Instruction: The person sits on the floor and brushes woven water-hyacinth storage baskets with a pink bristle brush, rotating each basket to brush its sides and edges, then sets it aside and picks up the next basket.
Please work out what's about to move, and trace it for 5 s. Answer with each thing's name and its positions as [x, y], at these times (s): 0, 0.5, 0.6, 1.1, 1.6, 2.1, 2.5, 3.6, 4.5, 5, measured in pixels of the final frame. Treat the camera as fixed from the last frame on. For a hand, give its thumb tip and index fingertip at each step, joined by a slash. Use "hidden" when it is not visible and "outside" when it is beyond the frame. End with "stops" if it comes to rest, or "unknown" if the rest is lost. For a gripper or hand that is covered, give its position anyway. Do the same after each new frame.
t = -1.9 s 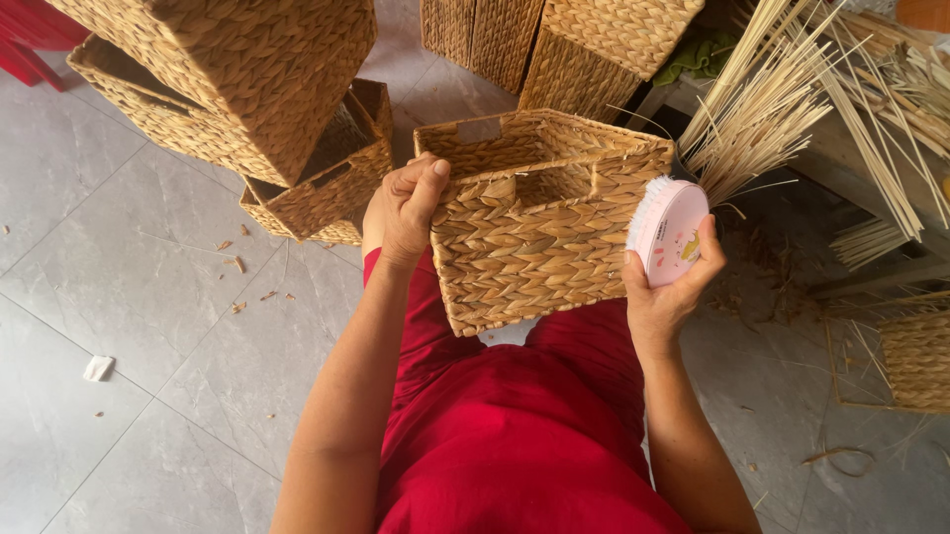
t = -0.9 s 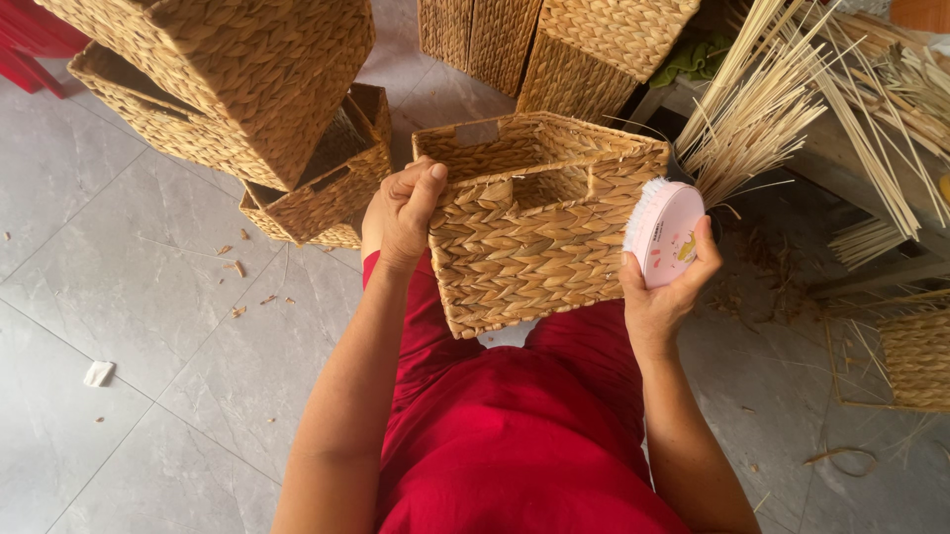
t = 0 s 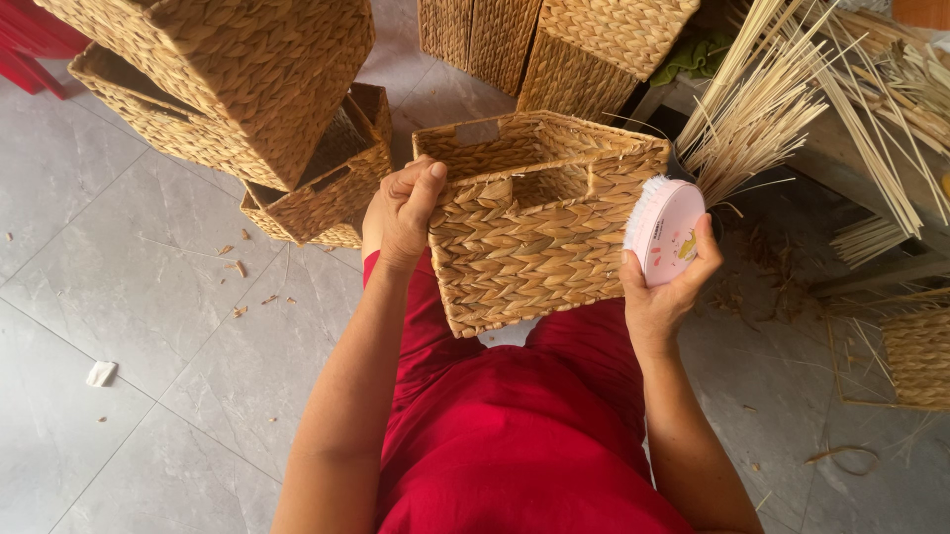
pink oval bristle brush: [665, 230] [667, 229] [667, 229] [665, 229] [666, 228] [664, 230] [663, 232] [664, 234] [579, 257] [494, 290]
right hand: [625, 252]/[707, 220] [626, 252]/[708, 220] [627, 252]/[708, 221] [627, 253]/[707, 221] [625, 251]/[706, 219] [624, 254]/[702, 222] [625, 255]/[703, 223] [625, 255]/[704, 225] [545, 281]/[611, 245] [475, 317]/[518, 265]

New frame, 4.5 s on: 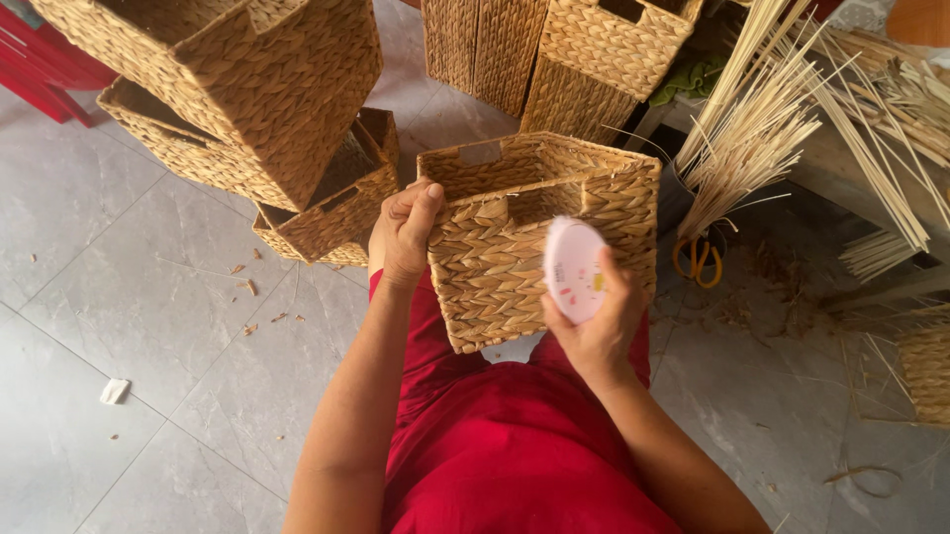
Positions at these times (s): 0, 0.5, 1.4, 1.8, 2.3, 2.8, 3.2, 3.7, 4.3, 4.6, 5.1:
pink oval bristle brush: [576, 270] [493, 303] stops
right hand: [544, 295]/[606, 257] [476, 331]/[515, 279] stops

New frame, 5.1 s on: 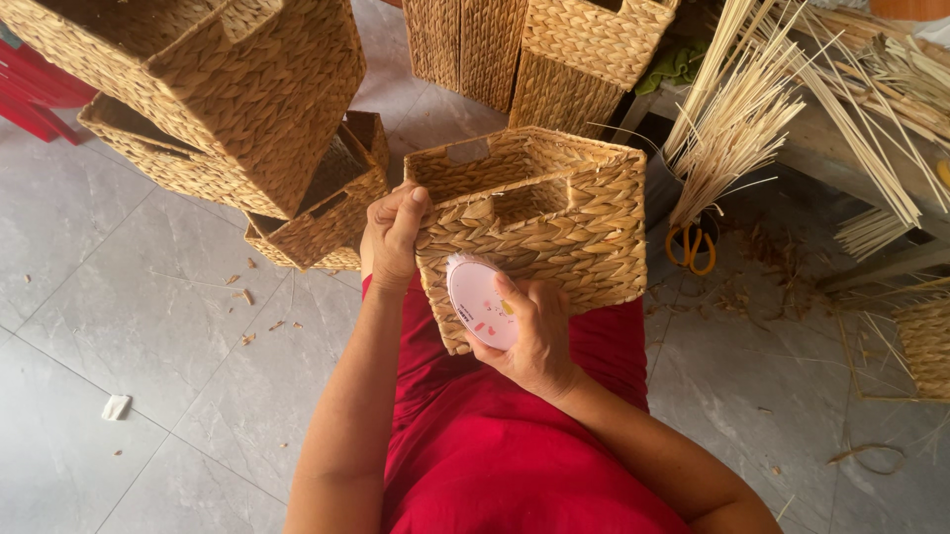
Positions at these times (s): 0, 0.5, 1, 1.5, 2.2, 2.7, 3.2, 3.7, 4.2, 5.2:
woven water-hyacinth basket: [528, 234] [528, 234] [529, 236] [523, 237] [528, 238] [529, 235] [531, 235] [526, 235] [484, 237] [487, 249]
pink oval bristle brush: [482, 303] [483, 302] [505, 296] [617, 264] [553, 282] [517, 294] [663, 258] [662, 263] [665, 259] [657, 234]
left hand: [420, 191]/[421, 222] [421, 191]/[419, 223] [422, 191]/[422, 224] [420, 191]/[420, 224] [419, 193]/[418, 225] [416, 190]/[420, 219] [430, 192]/[430, 222] [584, 186]/[573, 167] [542, 154]/[511, 175] [334, 165]/[359, 192]
right hand: [467, 331]/[502, 277] [467, 331]/[502, 277] [491, 318]/[530, 273] [584, 286]/[650, 252] [539, 300]/[589, 261] [508, 319]/[544, 277] [625, 283]/[694, 250] [633, 288]/[699, 254] [656, 278]/[700, 242] [663, 246]/[680, 222]

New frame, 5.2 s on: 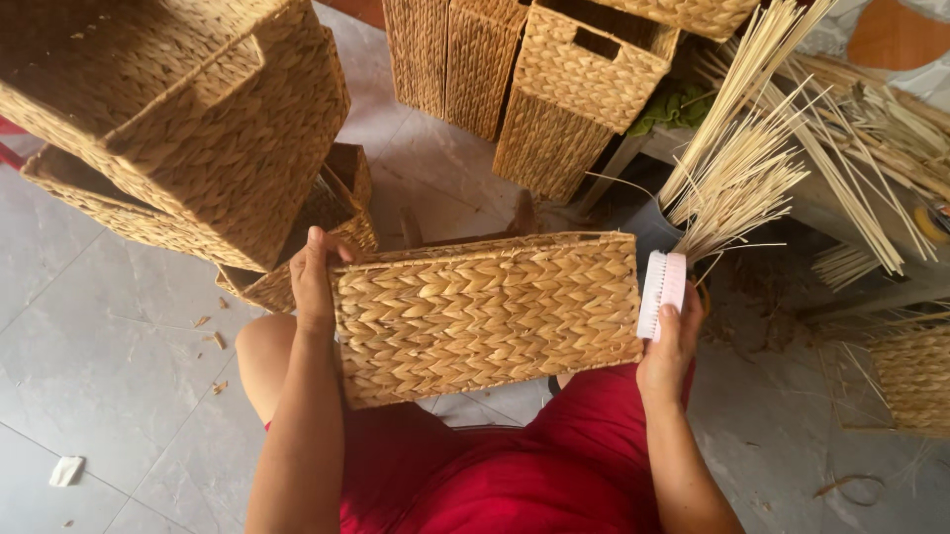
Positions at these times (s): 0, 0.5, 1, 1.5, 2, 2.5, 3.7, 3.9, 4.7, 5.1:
pink oval bristle brush: [662, 295] [664, 290] [359, 338] [611, 250] [373, 300] [624, 263] [400, 337] [400, 337] [482, 318] [632, 295]
left hand: [319, 230]/[347, 257] [346, 239]/[360, 264] [352, 239]/[361, 262] [353, 240]/[360, 263] [345, 235]/[356, 259] [350, 235]/[358, 254] [344, 233]/[356, 251] [345, 233]/[356, 250] [347, 233]/[356, 254] [351, 237]/[360, 259]
right hand: [670, 309]/[685, 283] [637, 311]/[696, 280] [379, 361]/[382, 301] [585, 273]/[635, 236] [379, 334]/[394, 273] [593, 284]/[647, 252] [394, 372]/[410, 309] [394, 372]/[411, 310] [477, 342]/[502, 295] [605, 319]/[657, 282]

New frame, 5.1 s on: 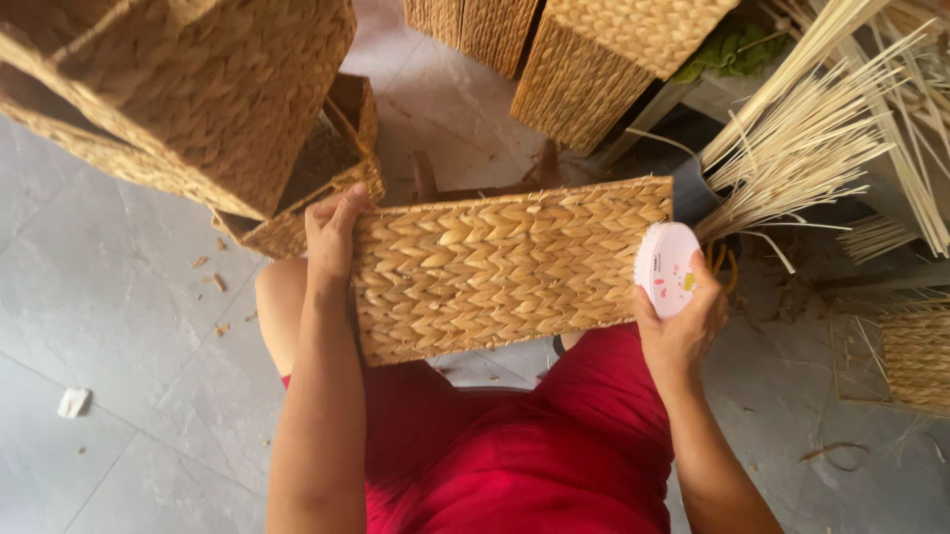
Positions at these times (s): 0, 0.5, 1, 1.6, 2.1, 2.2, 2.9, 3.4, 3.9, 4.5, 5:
pink oval bristle brush: [668, 268] [507, 302] [447, 320] [672, 260] [672, 261] [671, 261] [671, 261] [616, 262] [426, 277] [581, 233] [589, 217]
left hand: [361, 187]/[370, 211] [357, 189]/[367, 212] [355, 191]/[366, 213] [389, 194]/[384, 192] [477, 190]/[468, 189] [478, 187]/[467, 189] [469, 176]/[461, 186] [399, 188]/[376, 210] [384, 179]/[388, 200] [386, 187]/[387, 200] [386, 191]/[386, 200]
right hand: [634, 291]/[699, 257] [489, 330]/[528, 280] [445, 349]/[466, 291] [642, 283]/[703, 255] [640, 281]/[701, 256] [640, 282]/[702, 256] [640, 283]/[704, 257] [584, 284]/[645, 247] [429, 305]/[446, 250] [555, 257]/[612, 214] [565, 245]/[618, 201]

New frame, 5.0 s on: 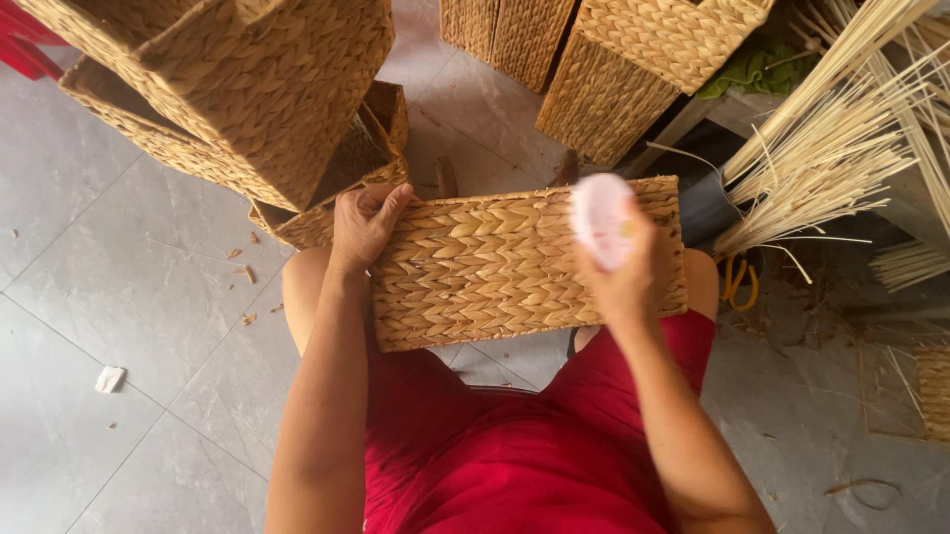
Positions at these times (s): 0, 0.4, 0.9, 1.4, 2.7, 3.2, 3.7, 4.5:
pink oval bristle brush: [604, 221] [585, 251] [495, 279] [594, 290] [434, 309] [667, 234] [487, 230] [639, 220]
left hand: [410, 187]/[409, 197] [405, 187]/[409, 197] [397, 185]/[406, 198] [381, 178]/[404, 198] [366, 176]/[401, 198] stops
right hand: [579, 248]/[633, 206] [562, 274]/[616, 236] [490, 303]/[519, 253] [569, 314]/[624, 272] [435, 341]/[457, 278] [629, 261]/[686, 223] [466, 264]/[511, 212] [605, 246]/[665, 212]

